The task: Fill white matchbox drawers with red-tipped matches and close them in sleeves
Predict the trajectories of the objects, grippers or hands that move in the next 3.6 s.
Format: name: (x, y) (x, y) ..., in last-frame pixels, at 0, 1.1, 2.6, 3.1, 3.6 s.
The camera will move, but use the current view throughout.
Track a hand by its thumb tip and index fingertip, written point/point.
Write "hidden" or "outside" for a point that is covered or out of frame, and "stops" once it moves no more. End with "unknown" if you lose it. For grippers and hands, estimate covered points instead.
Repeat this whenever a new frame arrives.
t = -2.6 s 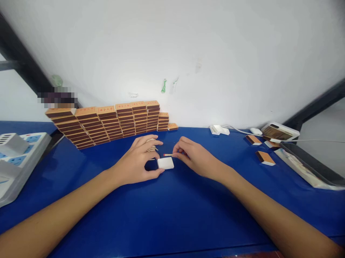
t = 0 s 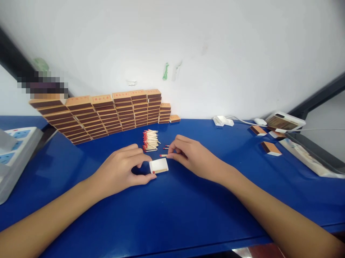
red-tipped match: (169, 146) (169, 146) (167, 151) (158, 167) hidden
left hand: (154, 172)/(153, 165) (154, 173)/(152, 167) (154, 172)/(153, 166) (152, 170)/(148, 165) (151, 179)/(147, 175)
right hand: (169, 154)/(170, 156) (178, 145)/(178, 149) (171, 149)/(172, 151) (161, 161)/(161, 165) (155, 150)/(152, 151)

